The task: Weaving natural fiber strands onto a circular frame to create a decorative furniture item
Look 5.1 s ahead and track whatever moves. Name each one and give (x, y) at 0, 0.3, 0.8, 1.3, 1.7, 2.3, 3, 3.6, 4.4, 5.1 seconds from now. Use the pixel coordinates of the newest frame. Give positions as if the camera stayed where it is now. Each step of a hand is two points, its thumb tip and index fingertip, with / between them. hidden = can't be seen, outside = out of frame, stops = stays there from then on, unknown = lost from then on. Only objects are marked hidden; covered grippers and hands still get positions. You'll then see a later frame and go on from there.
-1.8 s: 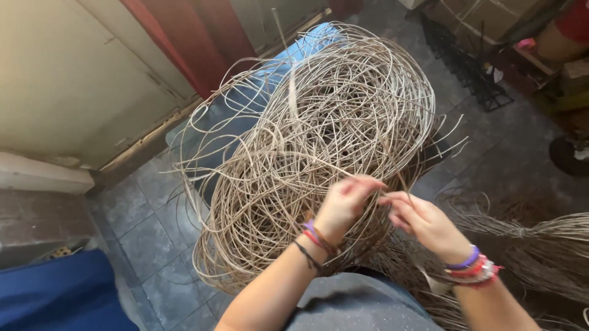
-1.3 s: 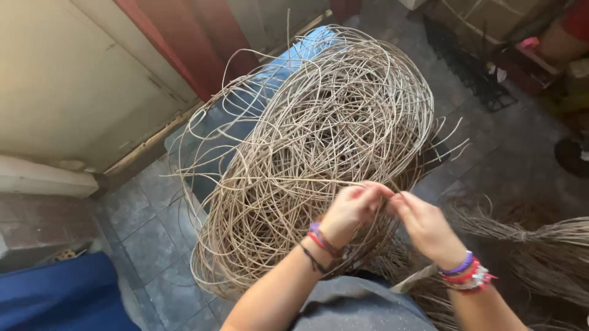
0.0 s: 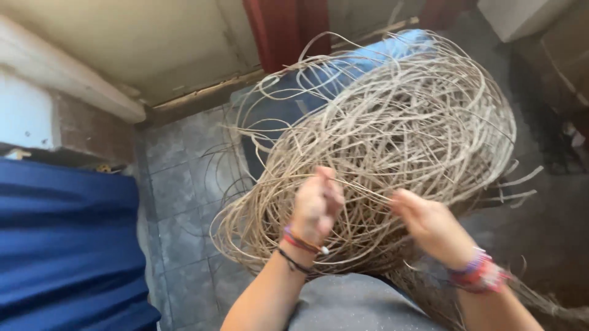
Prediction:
long tan fiber strand: (368, 193) (355, 188) (341, 179) (368, 192) (379, 214) (369, 306) outside outside outside outside
left hand: (331, 186)/(337, 178) (335, 171)/(344, 183) (310, 165)/(326, 177) (300, 168)/(314, 178) (304, 166)/(316, 177) (321, 227)/(327, 243) outside outside outside outside
right hand: (394, 205)/(391, 210) (368, 197)/(368, 204) (360, 191)/(350, 190) (394, 204)/(392, 216) (409, 226)/(405, 240) (377, 330)/outside outside outside outside outside

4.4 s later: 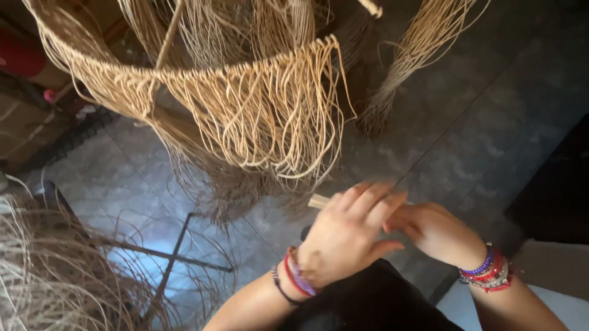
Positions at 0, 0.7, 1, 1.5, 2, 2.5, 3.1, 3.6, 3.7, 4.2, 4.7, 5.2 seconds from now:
long tan fiber strand: (322, 202) (382, 143) (377, 134) (385, 123) (378, 124) (384, 119) (377, 116) (403, 57) (362, 40) (359, 43) (373, 39) (382, 53)
left hand: (401, 240)/(393, 202) (382, 175)/(367, 140) (338, 163)/(325, 158) (367, 164)/(351, 149) (381, 160)/(355, 132) (390, 136)/(374, 128) (356, 141)/(354, 147) (412, 101)/(411, 92) (405, 87)/(401, 71) (357, 74)/(351, 75) (404, 41)/(401, 45) (356, 49)/(360, 50)
right hand: (391, 222)/(390, 234) (380, 170)/(382, 172) (414, 118)/(418, 124) (406, 109)/(416, 107) (399, 109)/(406, 105) (399, 107)/(391, 112) (409, 94)/(412, 96) (418, 27)/(403, 36) (391, 9)/(377, 12) (370, 40)/(360, 12) (401, 79)/(391, 73) (391, 66)/(386, 67)

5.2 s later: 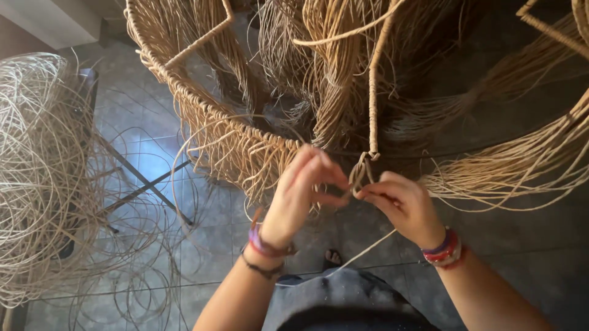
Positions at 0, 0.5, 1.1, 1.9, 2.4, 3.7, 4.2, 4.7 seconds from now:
long tan fiber strand: (361, 179) (339, 213) (364, 187) (354, 183) (338, 176) (330, 163) (325, 163) (330, 175)
left hand: (326, 163)/(337, 163) (294, 222)/(276, 241) (252, 176)/(256, 152) (250, 182)/(250, 170) (304, 204)/(295, 170) (326, 186)/(332, 190) (287, 176)/(300, 211) (320, 180)/(331, 176)
right hand: (368, 193)/(364, 190) (365, 195)/(358, 201) (366, 200)/(354, 203) (357, 200)/(343, 204) (340, 194)/(333, 202) (343, 205)/(333, 202) (336, 173)/(331, 145) (340, 166)/(336, 153)

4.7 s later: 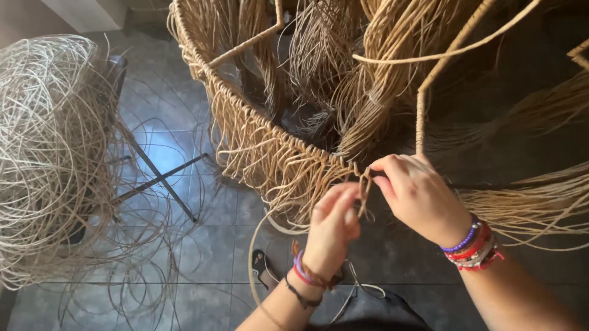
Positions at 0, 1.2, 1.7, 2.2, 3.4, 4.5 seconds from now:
long tan fiber strand: (364, 188) (346, 199) hidden hidden hidden hidden
left hand: (348, 191)/(359, 189) (214, 223)/(240, 208) (31, 232)/(41, 222) (19, 187)/(7, 176) (51, 114)/(62, 116) outside
right hand: (372, 180)/(370, 167) (281, 236)/(264, 218) (92, 254)/(69, 241) (28, 185)/outside (16, 104)/(11, 112) (49, 105)/(60, 111)

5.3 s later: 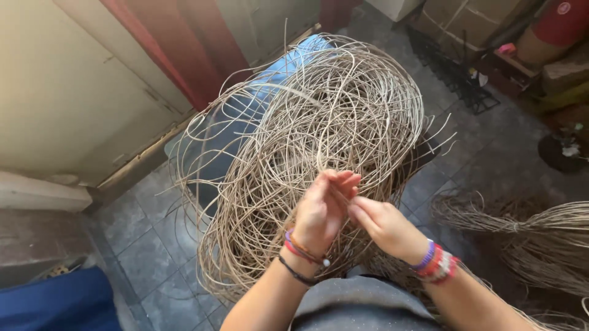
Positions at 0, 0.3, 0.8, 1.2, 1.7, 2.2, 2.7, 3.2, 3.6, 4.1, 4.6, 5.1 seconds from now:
long tan fiber strand: (342, 195) (357, 204) (348, 190) (356, 193) (363, 214) (371, 251) outside outside outside outside outside outside
left hand: (326, 172)/(335, 177) (324, 162)/(337, 169) (327, 164)/(341, 154) (336, 170)/(357, 161) (311, 172)/(331, 166) (366, 252)/(387, 250) outside outside outside outside outside outside
right hand: (353, 212)/(357, 224) (364, 215)/(360, 223) (362, 209)/(360, 225) (368, 208)/(363, 221) (381, 227)/(367, 234) (379, 271)/(376, 293) outside outside outside outside outside outside

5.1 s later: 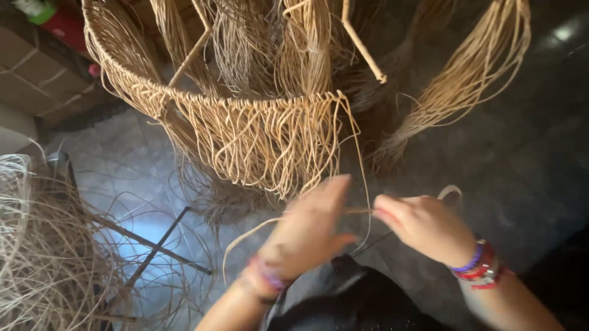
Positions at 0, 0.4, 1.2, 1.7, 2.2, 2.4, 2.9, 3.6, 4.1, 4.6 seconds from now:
long tan fiber strand: (357, 211) (363, 174) (381, 146) (368, 138) (368, 135) (370, 131) (344, 77) (370, 118) (369, 98) (373, 129)
left hand: (353, 237)/(340, 184) (323, 199)/(333, 177) (363, 164)/(352, 143) (361, 149)/(355, 163) (357, 137)/(358, 154) (365, 134)/(360, 143) (362, 133)/(358, 102) (398, 143)/(390, 153) (362, 88)/(347, 81) (358, 137)/(354, 153)
right hand: (377, 217)/(383, 216) (388, 175)/(397, 175) (411, 136)/(412, 144) (383, 124)/(377, 130) (383, 133)/(386, 137) (387, 132)/(388, 132) (373, 68)/(361, 60) (388, 135)/(370, 129) (383, 104)/(373, 99) (378, 120)/(373, 124)

